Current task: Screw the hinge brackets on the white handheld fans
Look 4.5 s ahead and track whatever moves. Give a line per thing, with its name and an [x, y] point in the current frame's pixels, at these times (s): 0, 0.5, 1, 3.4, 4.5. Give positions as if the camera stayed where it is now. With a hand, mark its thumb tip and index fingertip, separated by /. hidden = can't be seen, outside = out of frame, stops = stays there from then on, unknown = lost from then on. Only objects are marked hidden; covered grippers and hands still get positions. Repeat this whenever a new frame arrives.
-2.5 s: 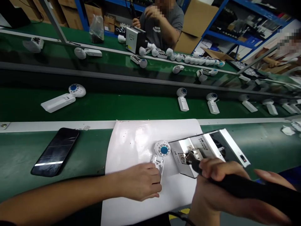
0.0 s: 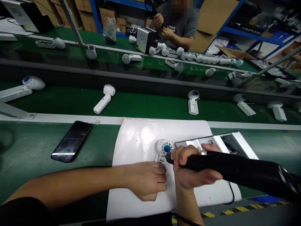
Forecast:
black electric screwdriver: [230, 168] [197, 158] [267, 199] hidden [255, 184]
white handheld fan: [162, 158] [161, 157] [162, 158] [98, 98] [98, 98]
white handheld fan: [193, 102] [193, 102] [193, 102] [160, 156] [161, 157]
left hand: [157, 191]/[156, 189] [156, 193]/[156, 190] [157, 191]/[156, 190] [162, 194]/[158, 189] [162, 194]/[157, 189]
right hand: [224, 181]/[203, 146] [172, 159]/[174, 145] [289, 223]/[273, 180] unknown

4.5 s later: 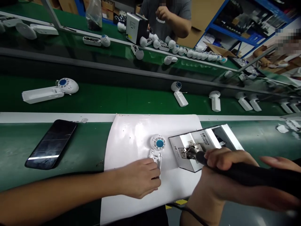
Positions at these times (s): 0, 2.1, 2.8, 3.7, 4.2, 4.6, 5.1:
black electric screwdriver: [249, 174] hidden [225, 160] [262, 175] [288, 186] [253, 178] [216, 169]
white handheld fan: [156, 154] [156, 153] [156, 153] [144, 99] [133, 97] stops
white handheld fan: [215, 100] [215, 100] [215, 100] [215, 100] [170, 92] [172, 138] [151, 158]
left hand: [157, 188]/[153, 184] [156, 188]/[151, 186] [157, 189]/[152, 185] [135, 106]/[136, 106] [169, 107]/[171, 105] [162, 148]/[159, 148] [153, 196]/[150, 190]

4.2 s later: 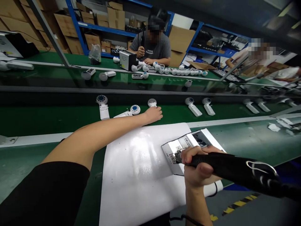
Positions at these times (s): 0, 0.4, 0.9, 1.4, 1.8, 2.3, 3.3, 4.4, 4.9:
black electric screwdriver: [226, 167] [204, 164] [179, 161] [168, 157] [196, 168] [196, 168] [175, 162] [223, 198] [183, 161]
white handheld fan: [152, 107] [153, 143] [143, 166] [143, 165] [145, 167] [145, 167] [145, 164] [110, 115] [110, 115]
white handheld fan: [193, 107] [193, 107] [193, 107] [193, 107] [193, 107] [193, 107] [193, 107] [143, 127] [147, 163]
left hand: [160, 119]/[161, 117] [155, 156]/[152, 156] [149, 207]/[147, 200] [149, 208]/[147, 203] [147, 208]/[144, 205] [147, 207]/[144, 204] [153, 201]/[146, 187] [146, 145]/[147, 144] [150, 202]/[146, 199]

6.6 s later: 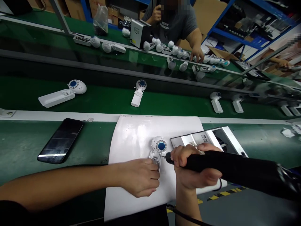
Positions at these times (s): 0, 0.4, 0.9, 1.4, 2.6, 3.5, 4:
black electric screwdriver: [233, 168] [221, 162] [205, 154] [272, 200] [223, 171] [240, 178] [242, 176]
white handheld fan: [157, 154] [155, 154] [156, 153] [148, 99] [120, 96] stops
white handheld fan: [216, 102] [216, 102] [216, 102] [216, 102] [157, 155] stops
left hand: [155, 191]/[150, 187] [155, 190]/[150, 187] [155, 192]/[151, 184] [139, 113]/[141, 112] [160, 189]/[156, 183] stops
right hand: [228, 179]/[204, 150] [215, 168]/[197, 147] [185, 153]/[182, 144] outside/[278, 178] [234, 194]/[204, 150] [241, 187]/[221, 150] [262, 192]/[231, 154]

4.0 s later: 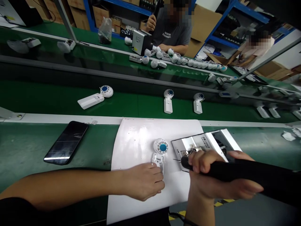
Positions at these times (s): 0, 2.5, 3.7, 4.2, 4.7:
black electric screwdriver: [240, 175] [283, 189] [201, 159] [188, 144] [257, 165]
white handheld fan: [159, 157] [56, 92] stops
white handheld fan: [168, 101] [132, 97] [156, 157] stops
left hand: [161, 192]/[157, 186] [122, 109]/[121, 103] [158, 194]/[155, 189] [157, 195]/[153, 189] [156, 195]/[152, 190]
right hand: [258, 189]/[229, 154] outside/[267, 167] [186, 161]/[181, 146] [180, 151]/[175, 138] [254, 162]/[240, 151]

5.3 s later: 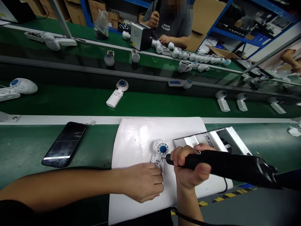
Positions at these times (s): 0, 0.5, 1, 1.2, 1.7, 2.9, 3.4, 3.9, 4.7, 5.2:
black electric screwdriver: [221, 164] [253, 181] [293, 201] [272, 180] [231, 173] [219, 171] [264, 199] outside [268, 178] [216, 159]
white handheld fan: [159, 158] [158, 158] [157, 158] [158, 158] [159, 158] [159, 151] [135, 104] [120, 97] stops
white handheld fan: [222, 101] [222, 101] [222, 101] [222, 101] [222, 101] [222, 101] [222, 101] [222, 101] [163, 154] [157, 154]
left hand: [159, 196]/[155, 190] [157, 195]/[153, 192] [158, 195]/[153, 191] [158, 196]/[154, 191] [159, 195]/[155, 190] [158, 182]/[153, 171] [126, 115]/[128, 115] [165, 110]/[168, 105] [160, 186]/[156, 182] [162, 190]/[158, 185]

